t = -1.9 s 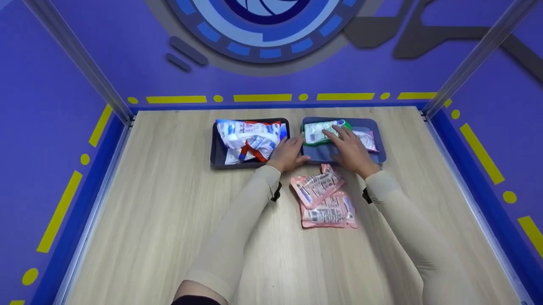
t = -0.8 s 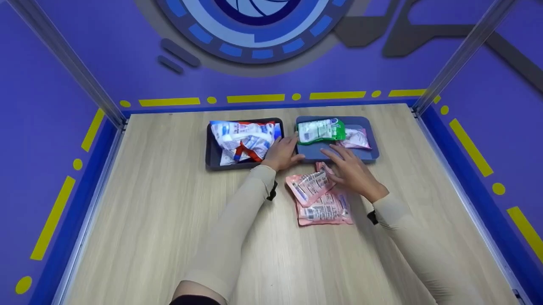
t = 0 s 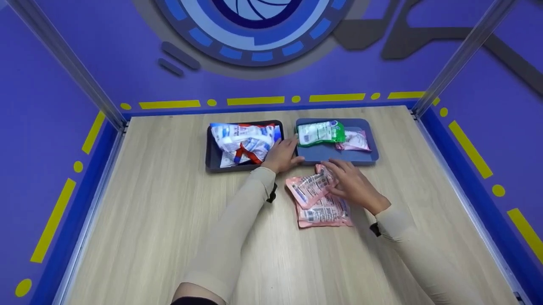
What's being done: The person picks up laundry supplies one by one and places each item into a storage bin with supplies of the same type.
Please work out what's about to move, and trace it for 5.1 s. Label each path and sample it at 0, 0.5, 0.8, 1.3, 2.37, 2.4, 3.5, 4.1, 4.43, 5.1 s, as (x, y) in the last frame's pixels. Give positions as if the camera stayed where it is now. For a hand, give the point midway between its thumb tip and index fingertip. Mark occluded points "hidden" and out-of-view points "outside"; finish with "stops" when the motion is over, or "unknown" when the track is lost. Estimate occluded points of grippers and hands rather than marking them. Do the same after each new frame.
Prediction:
right hand: (327, 178) (326, 185) (324, 189) (322, 201) (318, 213) stops

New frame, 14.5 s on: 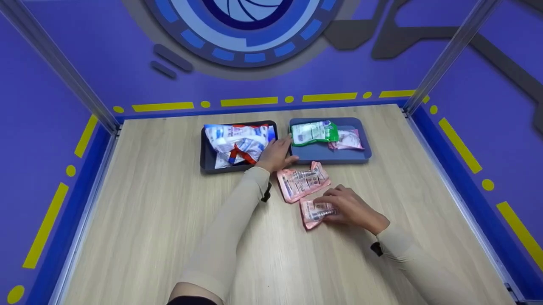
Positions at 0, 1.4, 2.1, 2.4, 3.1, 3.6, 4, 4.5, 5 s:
pink detergent refill pouch: (325, 209) (326, 201) (327, 189) (327, 184) (331, 172) (333, 164) (333, 158) (335, 152) (333, 148)
right hand: (321, 214) (328, 208) (329, 196) (329, 191) (331, 181) (333, 172) (334, 167) (336, 161) (334, 155)

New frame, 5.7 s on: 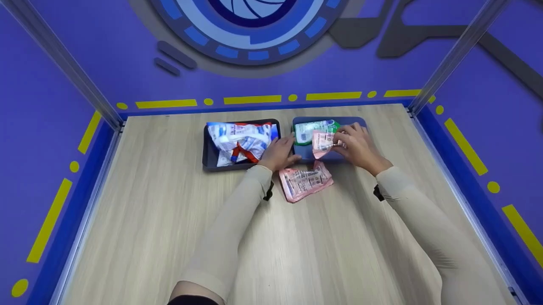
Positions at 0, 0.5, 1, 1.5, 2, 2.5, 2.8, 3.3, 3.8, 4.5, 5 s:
pink detergent refill pouch: (335, 141) (333, 138) (332, 136) (331, 135) (328, 134) (326, 134) (325, 134) (323, 135) (320, 135) (319, 137) (317, 139)
right hand: (335, 150) (333, 146) (331, 143) (330, 141) (328, 139) (325, 140) (324, 140) (322, 140) (319, 141) stops

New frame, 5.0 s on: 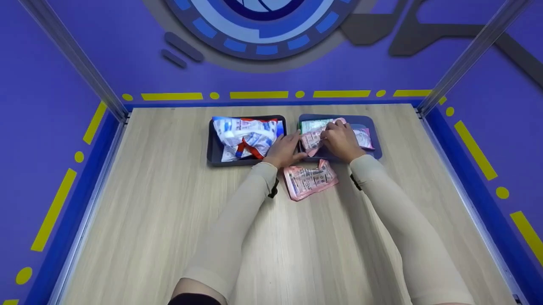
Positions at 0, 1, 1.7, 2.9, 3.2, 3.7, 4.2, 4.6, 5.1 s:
right hand: (325, 143) (323, 150) (324, 150) (323, 149) (323, 149) (321, 155) (321, 162) (318, 167) (316, 170)

